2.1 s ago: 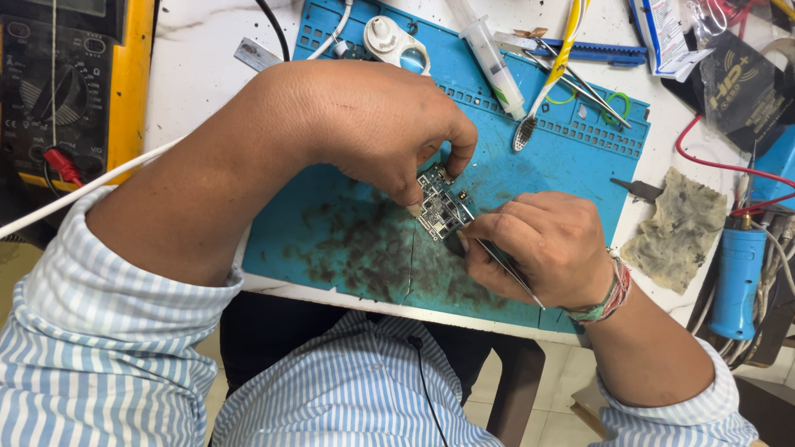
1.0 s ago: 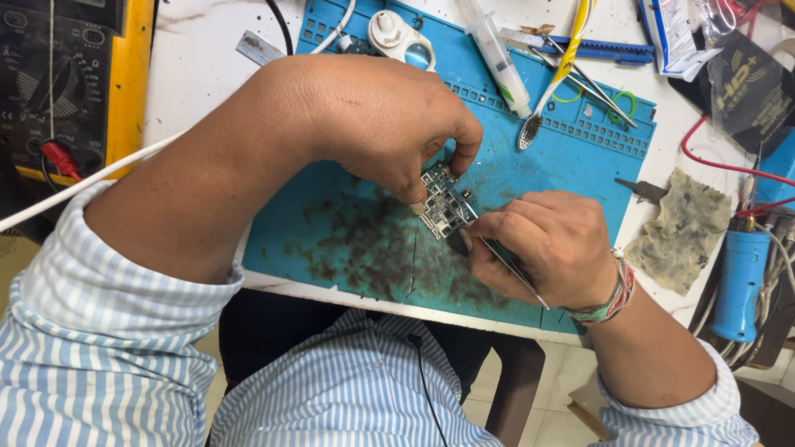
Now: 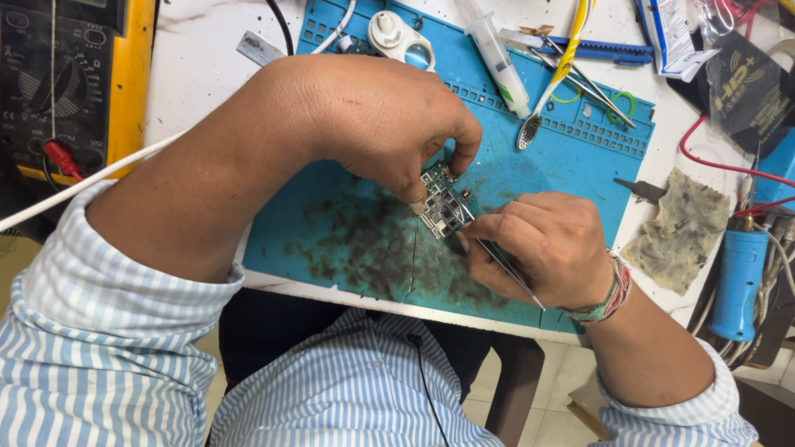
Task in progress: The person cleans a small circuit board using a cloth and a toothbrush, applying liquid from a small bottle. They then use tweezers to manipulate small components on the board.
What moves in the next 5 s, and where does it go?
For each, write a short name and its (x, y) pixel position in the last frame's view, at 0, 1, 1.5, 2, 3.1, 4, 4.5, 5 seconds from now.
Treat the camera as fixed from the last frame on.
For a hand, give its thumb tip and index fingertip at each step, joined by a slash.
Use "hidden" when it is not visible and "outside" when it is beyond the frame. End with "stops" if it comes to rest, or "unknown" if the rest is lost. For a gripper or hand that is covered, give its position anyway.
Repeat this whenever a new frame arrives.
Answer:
metal tweezers with perforated handle: (499, 257) (501, 258) (501, 258) (503, 255) (527, 209) (554, 203) (556, 202) (551, 230)
left hand: (405, 206)/(449, 163) (406, 205)/(448, 162) (406, 205)/(448, 163) (406, 207)/(449, 164) (409, 211)/(429, 155) (429, 185)/(420, 167) (428, 189)/(423, 170) (426, 198)/(420, 177)
right hand: (478, 242)/(475, 233) (478, 244)/(475, 233) (478, 243)/(476, 232) (482, 238)/(475, 230) (489, 188)/(503, 166) (509, 178)/(522, 160) (518, 174)/(535, 160) (505, 214)/(509, 205)

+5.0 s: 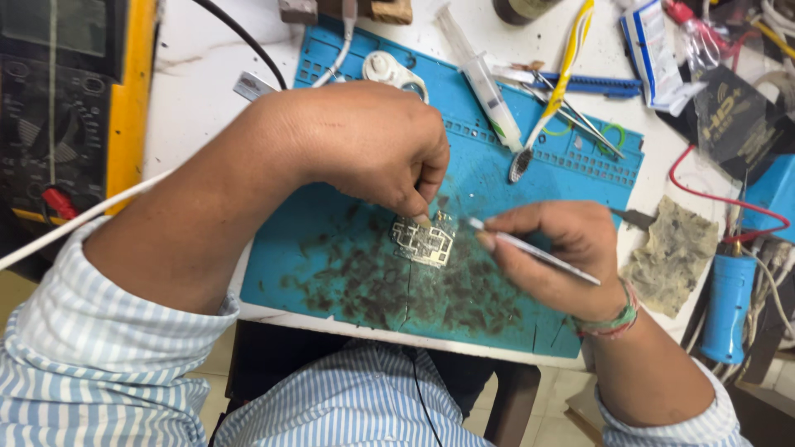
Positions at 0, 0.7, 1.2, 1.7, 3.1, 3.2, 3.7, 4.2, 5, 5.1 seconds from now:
metal tweezers with perforated handle: (537, 252) (499, 278) (497, 281) (495, 285) (495, 286) (494, 288) (497, 289) (495, 289) (495, 289) (489, 292)
right hand: (492, 238)/(495, 228) (459, 270)/(462, 256) (459, 274)/(459, 257) (457, 274)/(457, 256) (454, 276)/(457, 259) (454, 277)/(457, 260) (456, 277)/(458, 260) (458, 278)/(458, 261) (453, 283)/(454, 265) (448, 286)/(447, 266)

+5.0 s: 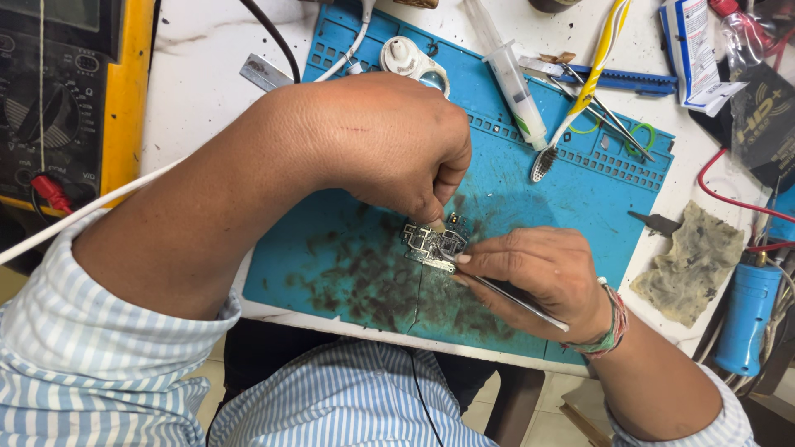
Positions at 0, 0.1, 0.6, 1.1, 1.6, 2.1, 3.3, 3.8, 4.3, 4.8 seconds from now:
metal tweezers with perforated handle: (504, 291) (498, 293) (496, 292) (492, 291) (640, 253) (527, 205) stops
stained grey-beige cloth: (689, 263) (689, 263) (689, 263) (689, 263) (689, 263) (689, 263) (421, 394) (447, 357) (512, 315) (445, 233)
left hand: (419, 222)/(420, 204) (420, 223)/(421, 203) (421, 223)/(422, 202) (422, 224)/(423, 203) (421, 213)/(418, 196) (449, 196)/(423, 177) (434, 409)/(422, 388) (427, 349)/(416, 335) (424, 353)/(429, 334) (411, 257)/(431, 195)
right hand: (462, 283)/(465, 265) (457, 286)/(458, 267) (455, 287)/(454, 266) (451, 291)/(450, 268) (606, 215)/(585, 222) (576, 166)/(602, 162) (469, 375)/(459, 347) (490, 409)/(458, 369) (502, 326)/(500, 303) (435, 288)/(442, 258)

